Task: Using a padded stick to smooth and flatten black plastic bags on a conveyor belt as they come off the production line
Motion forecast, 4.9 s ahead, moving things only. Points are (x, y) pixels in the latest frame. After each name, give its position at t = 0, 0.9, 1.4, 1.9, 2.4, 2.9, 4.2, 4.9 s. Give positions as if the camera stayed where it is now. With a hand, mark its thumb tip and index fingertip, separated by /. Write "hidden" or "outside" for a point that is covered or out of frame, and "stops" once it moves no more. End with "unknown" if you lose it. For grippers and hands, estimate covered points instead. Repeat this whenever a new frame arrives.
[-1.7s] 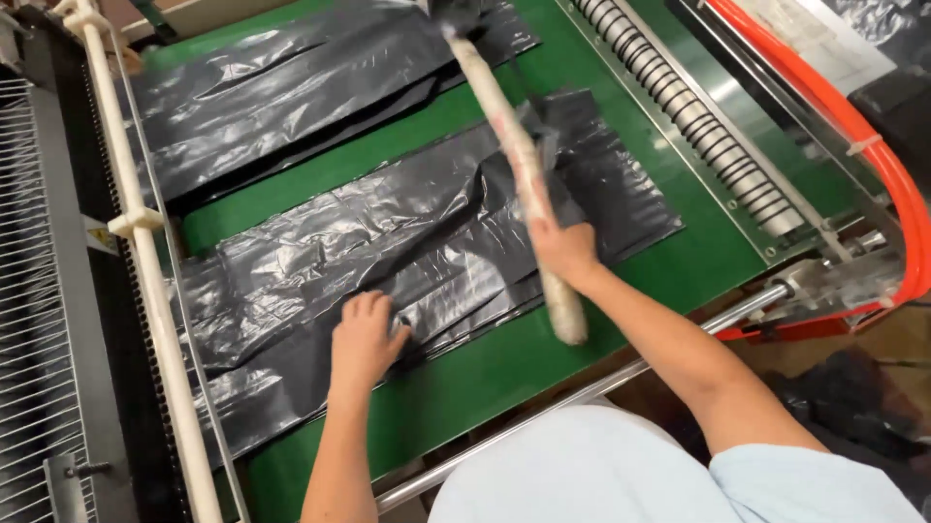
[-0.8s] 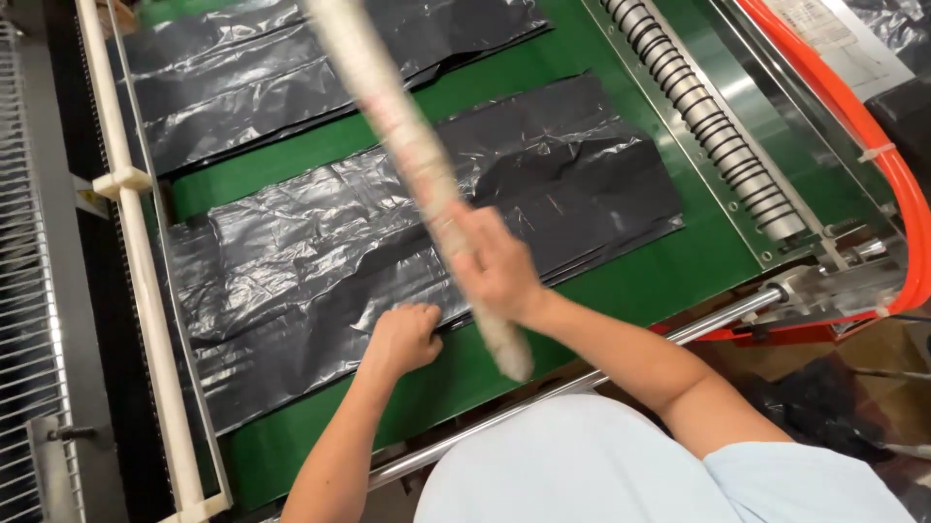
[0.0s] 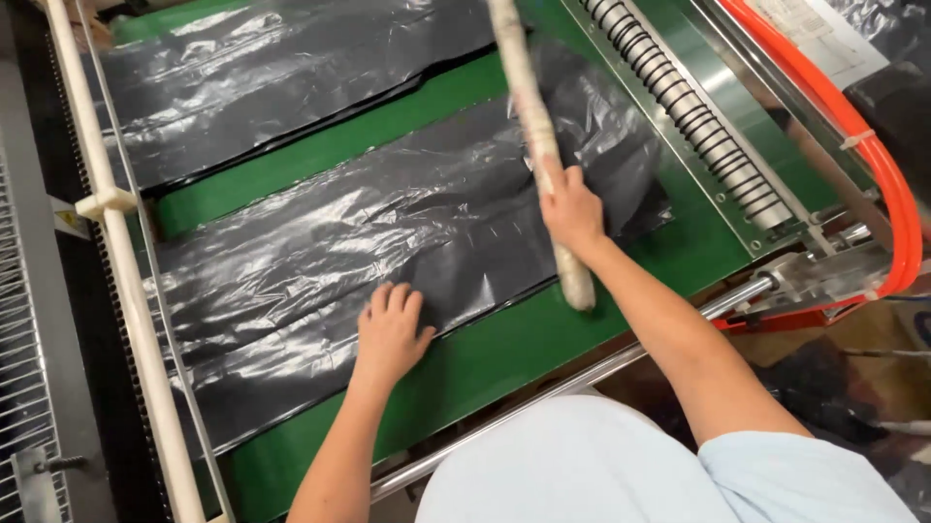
long white padded stick: (540, 145) (382, 178) (336, 218) (527, 134) (332, 168) (245, 244) (185, 293) (462, 155)
left hand: (429, 335)/(418, 303) (275, 291)/(243, 279) (279, 296)/(259, 285) (382, 316)/(357, 289) (284, 293)/(255, 274) (272, 325)/(235, 284) (242, 332)/(193, 304) (359, 308)/(330, 285)
right hand: (546, 195)/(546, 157) (448, 266)/(436, 228) (404, 290)/(411, 265) (538, 189)/(534, 154) (432, 278)/(418, 238) (384, 335)/(350, 302) (364, 367)/(329, 331) (490, 215)/(490, 199)

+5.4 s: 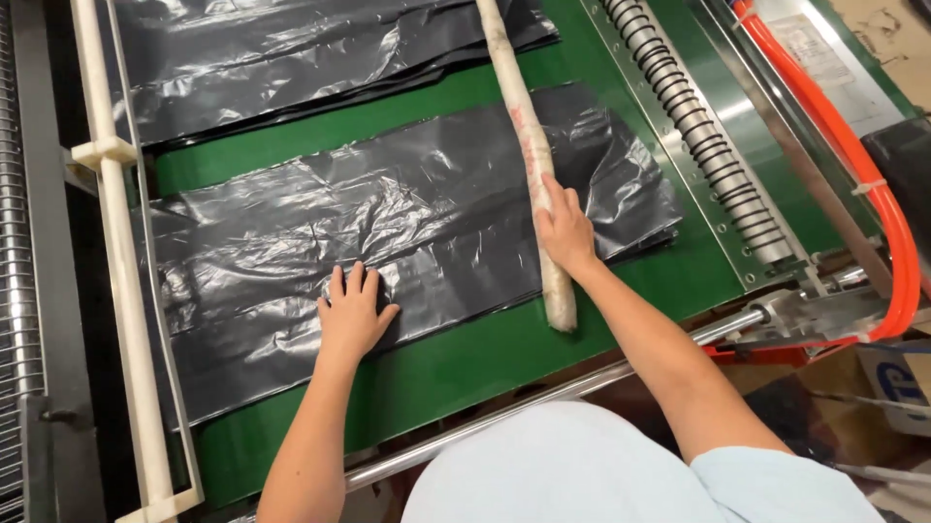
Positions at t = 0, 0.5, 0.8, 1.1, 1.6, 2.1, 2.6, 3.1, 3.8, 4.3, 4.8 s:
long white padded stick: (532, 151) (361, 175) (227, 273) (458, 166) (552, 150) (449, 163) (271, 212) (562, 157) (527, 154) (272, 217) (544, 148)
left hand: (395, 310)/(375, 276) (288, 268)/(254, 246) (254, 279)/(208, 264) (354, 287)/(333, 261) (427, 315)/(431, 306) (429, 323)/(430, 320) (458, 359)/(443, 352) (428, 301)/(429, 299) (425, 321)/(423, 319) (310, 285)/(288, 278) (418, 330)/(422, 306)
right hand: (542, 213)/(544, 177) (439, 286)/(426, 244) (375, 344)/(340, 315) (487, 235)/(488, 209) (552, 212)/(559, 170) (474, 231)/(467, 185) (382, 307)/(364, 277) (561, 226)/(567, 187) (534, 201)/(536, 161) (393, 316)/(372, 283) (551, 207)/(548, 170)

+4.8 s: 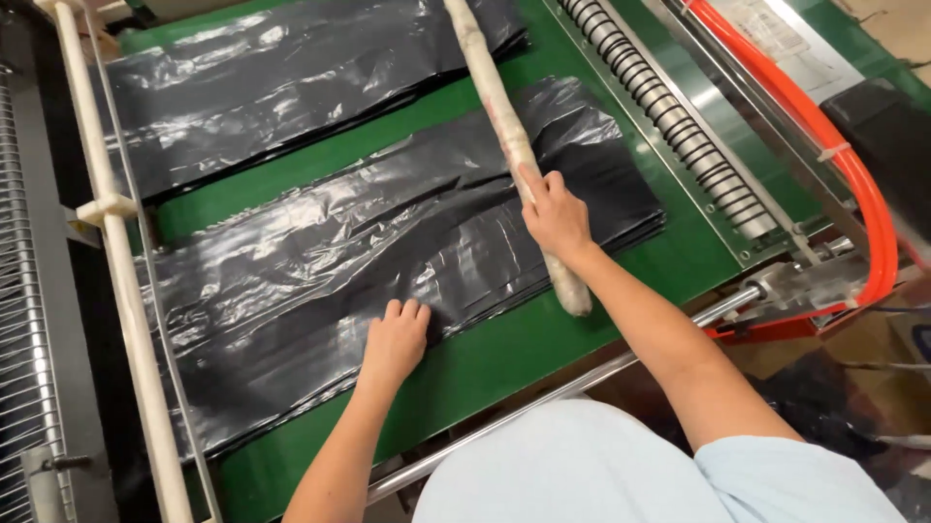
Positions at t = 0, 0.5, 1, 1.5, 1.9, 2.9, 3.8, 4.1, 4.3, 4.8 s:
long white padded stick: (515, 148) (454, 161) (215, 315) (344, 220) (307, 235) (240, 274) (515, 154) (517, 141) (513, 149) (507, 148)
left hand: (417, 339)/(419, 316) (427, 341)/(422, 324) (251, 296)/(185, 302) (303, 302)/(275, 283) (292, 300)/(271, 284) (289, 309)/(256, 291) (421, 340)/(421, 328) (422, 337)/(423, 338) (420, 336)/(422, 339) (416, 346)/(420, 338)
right hand: (529, 205)/(522, 169) (474, 216)/(464, 172) (357, 374)/(311, 350) (420, 303)/(405, 260) (420, 316)/(396, 279) (388, 365)/(358, 331) (534, 216)/(529, 181) (532, 214)/(529, 176) (528, 212)/(525, 174) (524, 211)/(521, 174)

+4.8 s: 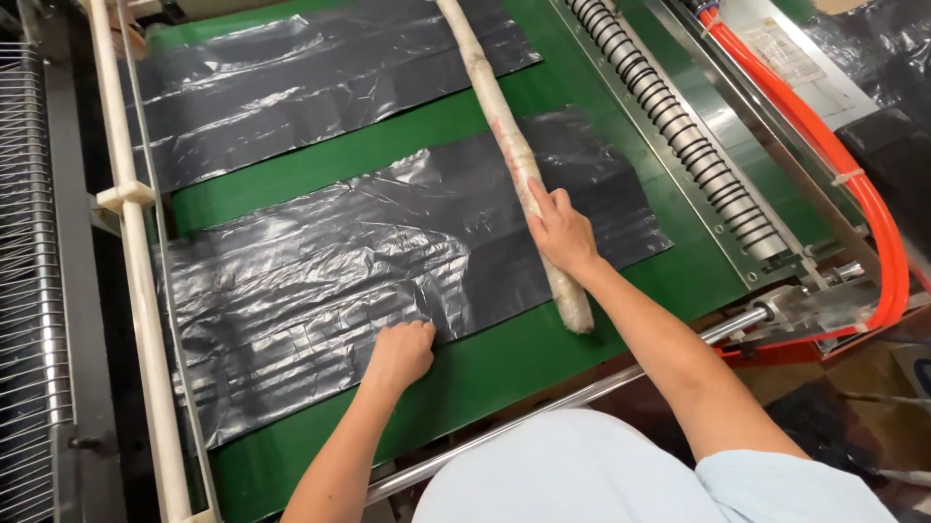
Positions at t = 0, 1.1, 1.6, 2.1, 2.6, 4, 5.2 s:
long white padded stick: (516, 157) (452, 194) (538, 166) (260, 257) (349, 234) (236, 288) (483, 178)
left hand: (417, 348)/(421, 340) (374, 314)/(358, 292) (399, 339)/(383, 312) (258, 302)/(241, 289) (308, 293)/(297, 281) (242, 314)/(202, 296) (409, 335)/(409, 329)
right hand: (531, 219)/(529, 183) (479, 257)/(477, 234) (545, 218)/(543, 181) (399, 354)/(373, 324) (419, 312)/(394, 279) (377, 371)/(341, 346) (500, 241)/(495, 201)

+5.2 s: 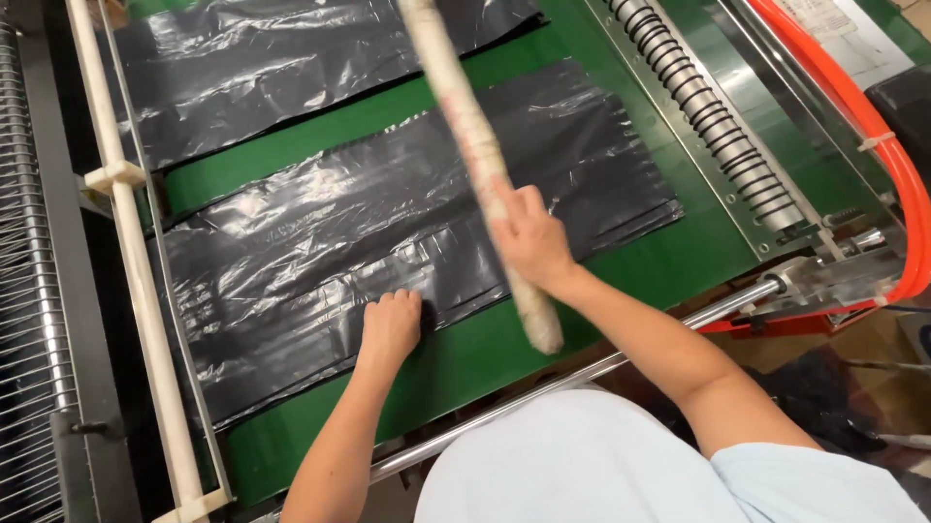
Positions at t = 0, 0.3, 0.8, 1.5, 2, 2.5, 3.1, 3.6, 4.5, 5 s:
long white padded stick: (480, 157) (246, 215) (362, 187) (529, 153) (227, 270) (401, 179) (533, 141) (262, 199) (562, 156) (525, 154)
left hand: (409, 317)/(409, 312) (430, 344)/(421, 337) (475, 371)/(459, 374) (428, 317)/(430, 317) (235, 303)/(208, 285) (337, 287)/(307, 267) (404, 328)/(385, 293) (255, 293)/(215, 265) (417, 323)/(405, 290) (433, 317)/(438, 303)
right hand: (499, 222)/(494, 181) (384, 322)/(356, 289) (434, 260)/(441, 242) (545, 207)/(539, 170) (379, 349)/(345, 319) (453, 254)/(450, 235) (548, 208)/(544, 176) (410, 313)/(388, 282) (576, 216)/(571, 179) (538, 222)/(537, 180)

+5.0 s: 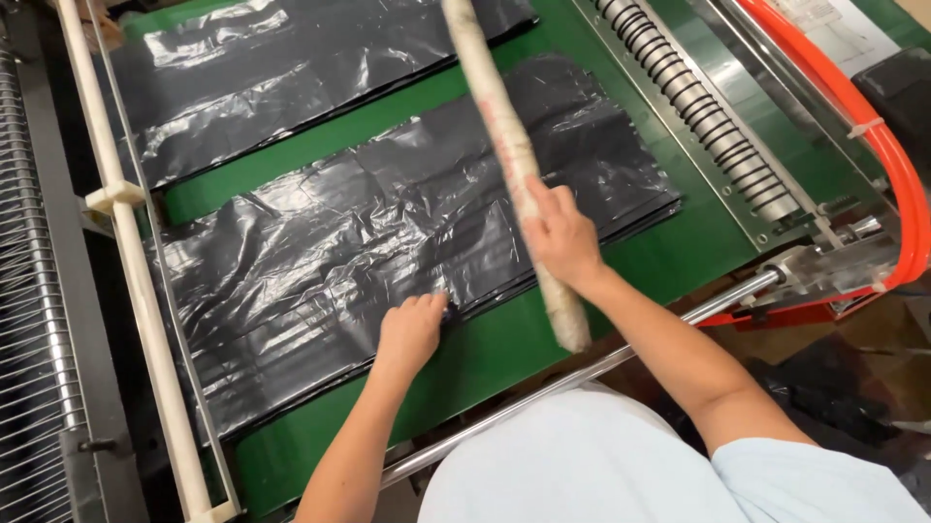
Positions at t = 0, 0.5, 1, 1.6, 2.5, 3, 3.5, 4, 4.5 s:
long white padded stick: (514, 154) (246, 288) (495, 150) (515, 150) (416, 182) (540, 158) (334, 188) (244, 262) (558, 132)
left hand: (432, 320)/(436, 306) (236, 308)/(181, 297) (388, 304)/(359, 274) (416, 335)/(399, 309) (349, 284)/(311, 262) (406, 312)/(378, 295) (313, 300)/(266, 262) (282, 317)/(226, 279) (402, 306)/(377, 286)
right hand: (530, 221)/(527, 180) (397, 348)/(360, 328) (522, 214)/(516, 179) (527, 211)/(527, 172) (456, 246)/(468, 227) (553, 213)/(552, 174) (435, 293)/(418, 254) (393, 337)/(358, 308) (561, 193)/(562, 158)

